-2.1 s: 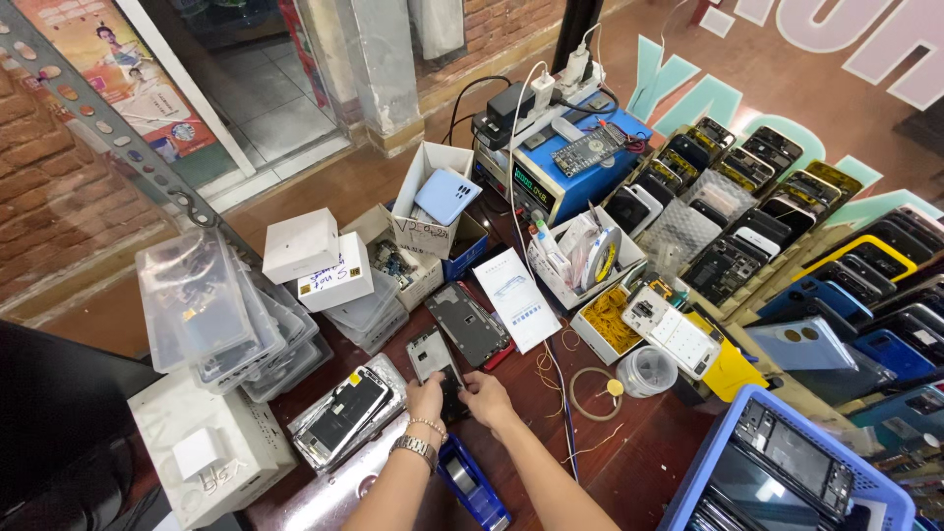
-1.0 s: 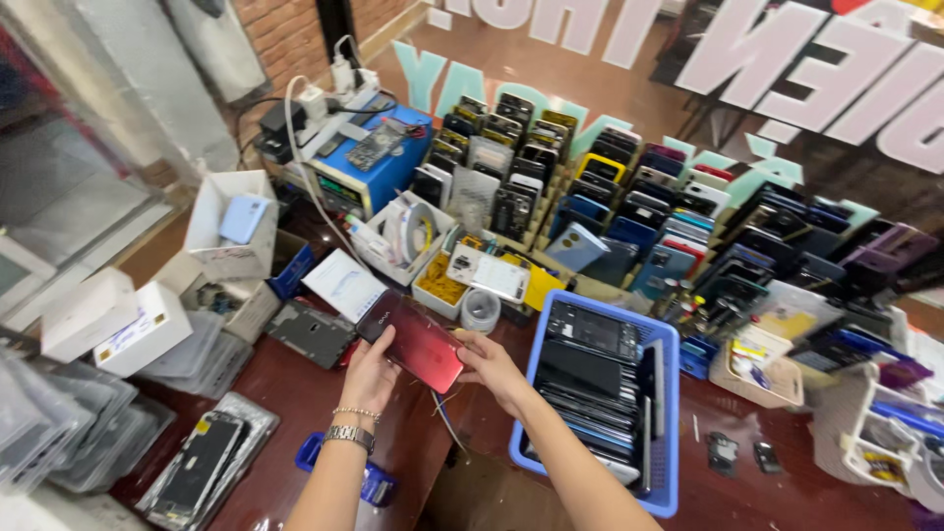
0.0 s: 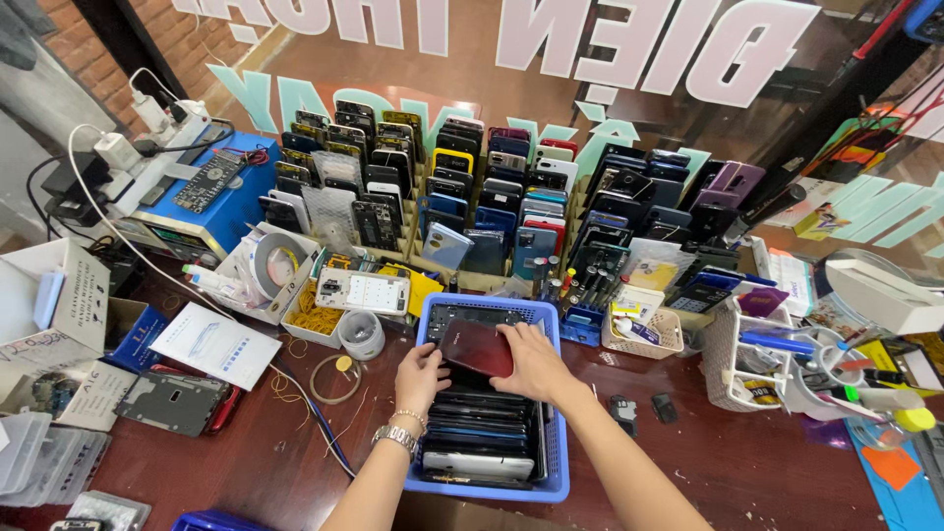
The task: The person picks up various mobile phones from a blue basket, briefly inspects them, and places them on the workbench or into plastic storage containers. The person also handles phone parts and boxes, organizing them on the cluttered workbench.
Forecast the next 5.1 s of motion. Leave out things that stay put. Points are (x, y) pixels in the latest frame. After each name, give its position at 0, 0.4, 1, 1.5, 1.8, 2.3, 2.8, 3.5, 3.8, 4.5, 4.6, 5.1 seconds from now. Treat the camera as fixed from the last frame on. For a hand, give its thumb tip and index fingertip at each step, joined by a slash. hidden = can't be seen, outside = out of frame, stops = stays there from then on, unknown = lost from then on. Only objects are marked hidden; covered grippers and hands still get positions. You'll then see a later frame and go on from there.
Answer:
dark red gradient phone back cover: (476, 347) (464, 316) (484, 315) hidden hidden hidden hidden hidden hidden hidden hidden hidden
black phone screen: (472, 382) (472, 382) (485, 366) (487, 312) stops
dark grey phone midframe: (171, 401) (171, 401) (171, 401) (171, 401) (171, 401) (171, 401) (171, 401) (175, 400) (174, 405) (139, 422) (138, 421) (277, 427)
left hand: (439, 351)/(437, 346) (451, 379)/(444, 350) (465, 391)/(462, 341) (458, 348)/(440, 306) (457, 348)/(440, 308) (395, 339)/(394, 332) (222, 379)/(207, 377) (182, 424)/(182, 425) (179, 428)/(180, 425) (88, 417)/(158, 392) (82, 426)/(164, 387) (279, 405)/(314, 398)
right hand: (494, 385)/(500, 328) (485, 344)/(484, 291) (511, 364)/(512, 358) (524, 315)/(529, 309) (512, 322)/(529, 305) (424, 333)/(430, 315) (283, 379)/(287, 362) (192, 412)/(194, 384) (194, 405)/(195, 381) (179, 393)/(167, 404) (214, 365)/(207, 384) (331, 340)/(321, 356)

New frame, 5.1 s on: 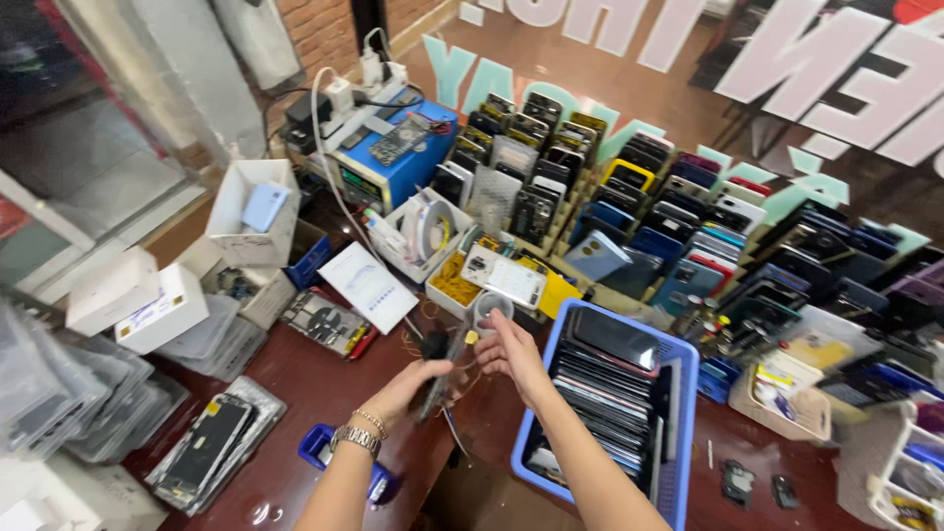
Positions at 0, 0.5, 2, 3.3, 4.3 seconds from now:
dark grey phone midframe: (434, 376) (587, 354) (603, 385) (590, 378) (588, 374)
left hand: (448, 358)/(465, 362) (556, 350)/(524, 319) (626, 402)/(610, 372) (662, 447)/(661, 416) (638, 423)/(645, 403)
right hand: (497, 316)/(480, 327) (649, 380)/(640, 367) (657, 399)/(652, 391) (676, 395)/(670, 385) (661, 389)/(653, 373)

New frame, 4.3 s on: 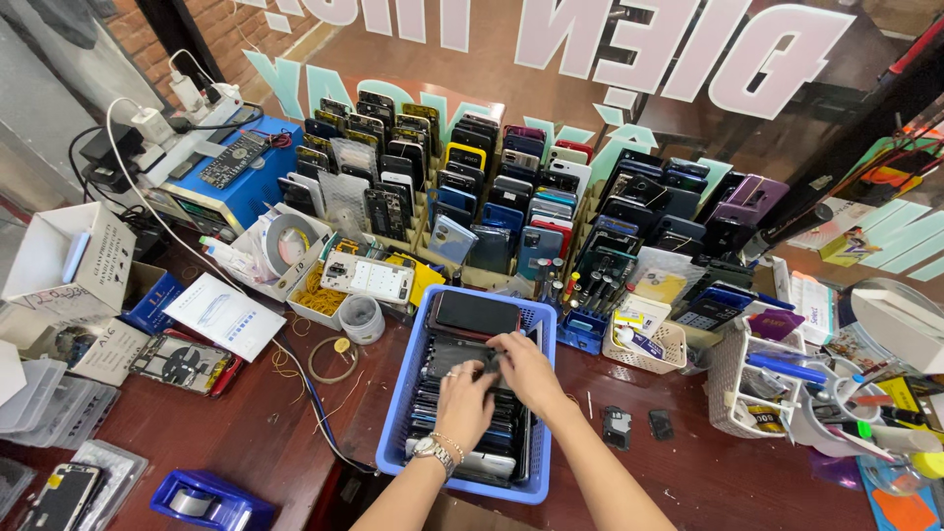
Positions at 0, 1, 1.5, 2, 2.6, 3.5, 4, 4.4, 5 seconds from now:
gold iPhone back housing: (183, 363) (183, 363) (183, 363) (175, 373) (164, 377) (296, 361) (375, 357) (413, 359) (476, 368)
left hand: (488, 398)/(493, 376) (449, 384)/(445, 360) (279, 366)/(275, 359) (191, 399)/(175, 407) (181, 376)/(191, 397) (233, 349)/(302, 366) (328, 333)/(389, 366) (388, 362)/(418, 376) (439, 382)/(424, 347)
right hand: (501, 359)/(491, 345) (467, 372)/(476, 364) (313, 357)/(319, 352) (206, 387)/(201, 367) (196, 383)/(195, 369) (330, 329)/(325, 328) (436, 328)/(424, 340) (471, 330)/(454, 335) (522, 368)/(519, 355)

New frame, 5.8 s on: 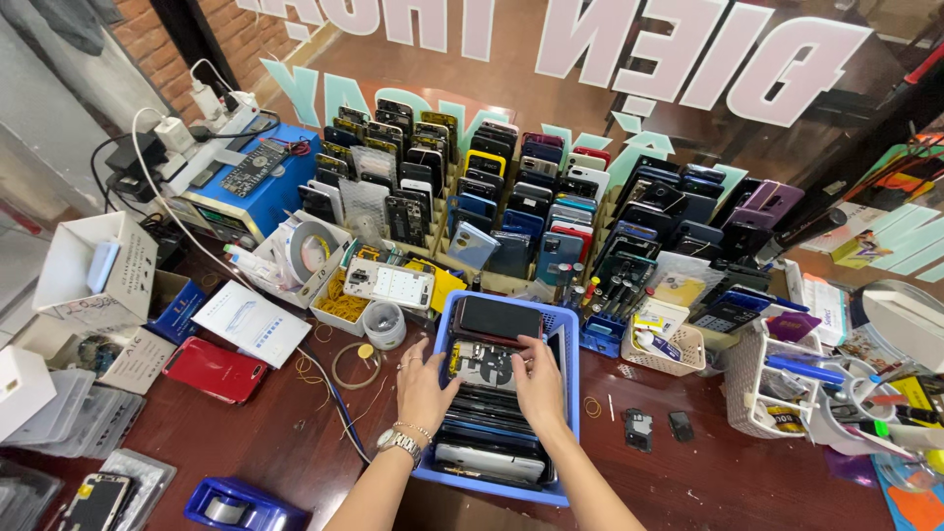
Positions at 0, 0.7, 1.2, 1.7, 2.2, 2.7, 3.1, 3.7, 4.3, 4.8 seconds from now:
gold iPhone back housing: (485, 366) (511, 364) stops
bright red phone: (215, 370) (215, 370) (215, 372) (212, 366) (220, 367) (226, 375) (209, 373) (230, 361) (283, 360) (362, 383)
left hand: (458, 381)/(443, 356) (313, 371)/(313, 370) (206, 396)/(192, 399) (203, 393)/(211, 391) (206, 392)/(212, 392) (208, 387)/(211, 389) (185, 390)/(191, 383) (207, 376)/(208, 368) (259, 344)/(291, 343) (301, 350)/(379, 349)
right hand: (515, 358)/(521, 340) (341, 361)/(339, 356) (226, 392)/(225, 369) (221, 399)/(205, 346) (222, 402)/(220, 350) (212, 386)/(226, 353) (191, 380)/(202, 344) (218, 410)/(225, 351) (299, 399)/(291, 373) (400, 336)/(387, 323)

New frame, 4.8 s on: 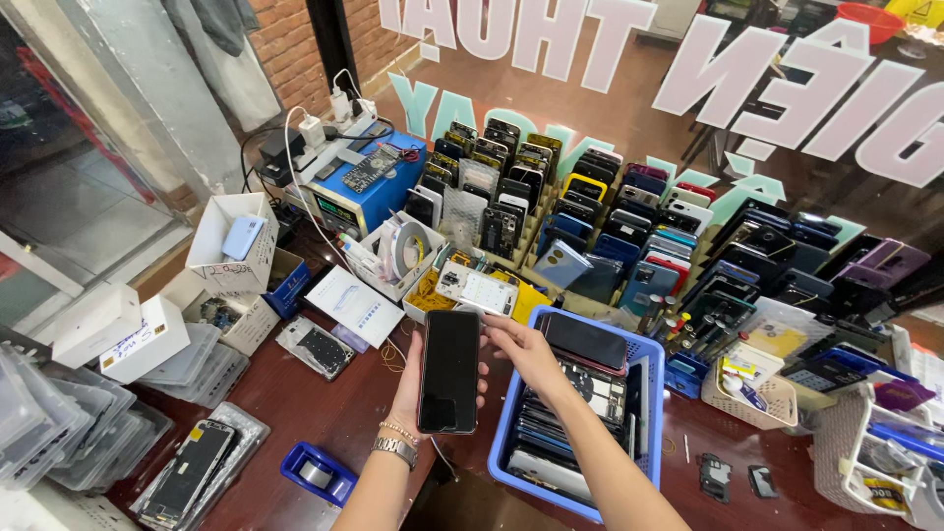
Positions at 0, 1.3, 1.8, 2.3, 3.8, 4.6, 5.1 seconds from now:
gold iPhone back housing: (590, 389) (590, 389) (590, 389) (590, 389) (573, 387) (573, 382) (579, 371)
bright red phone: (450, 370) (584, 435) (583, 443) (586, 437) (578, 442) (582, 422) (592, 400)
left hand: (412, 328)/(479, 340) (540, 408)/(533, 385) (528, 405)/(531, 401) (540, 408)/(533, 386) (555, 401)/(563, 388) (568, 370)/(570, 363) (569, 372)/(569, 365)
right hand: (495, 332)/(481, 318) (621, 431)/(609, 423) (609, 438)/(614, 429) (615, 434)/(609, 431) (609, 439)/(605, 440) (615, 414)/(611, 414) (618, 394)/(634, 389)

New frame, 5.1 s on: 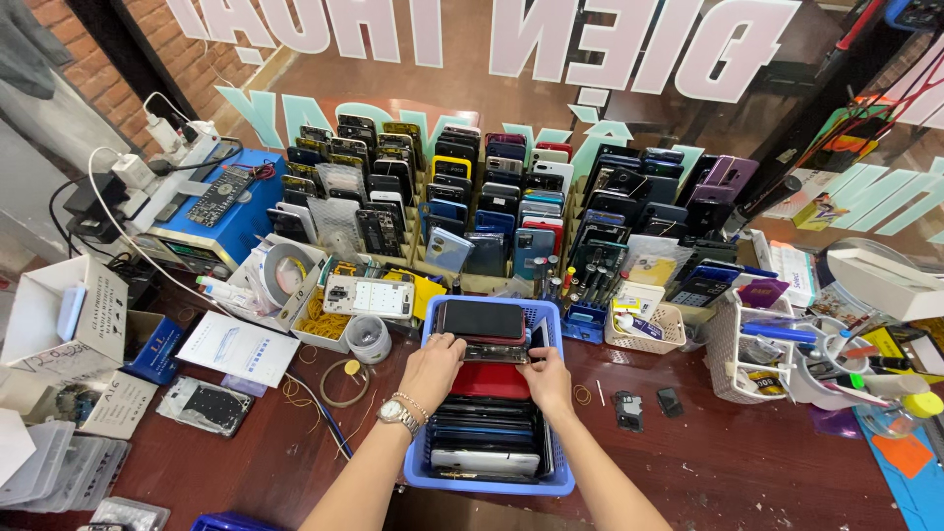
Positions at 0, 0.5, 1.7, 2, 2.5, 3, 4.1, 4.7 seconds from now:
light blue phone back cover: (204, 406) (204, 406) (204, 406) (204, 406) (204, 406) (208, 411) (283, 390) (456, 373)
left hand: (460, 362)/(458, 355) (458, 369)/(458, 363) (457, 385)/(448, 371) (403, 365)/(396, 363) (227, 414)/(216, 415) (198, 433)/(201, 440) (271, 386)/(294, 361) (395, 373)/(400, 359)
right hand: (519, 365)/(535, 355) (532, 363)/(532, 341) (513, 362)/(519, 344) (434, 356)/(435, 345) (276, 394)/(278, 383) (226, 413)/(234, 395) (337, 387)/(331, 381) (503, 377)/(490, 370)

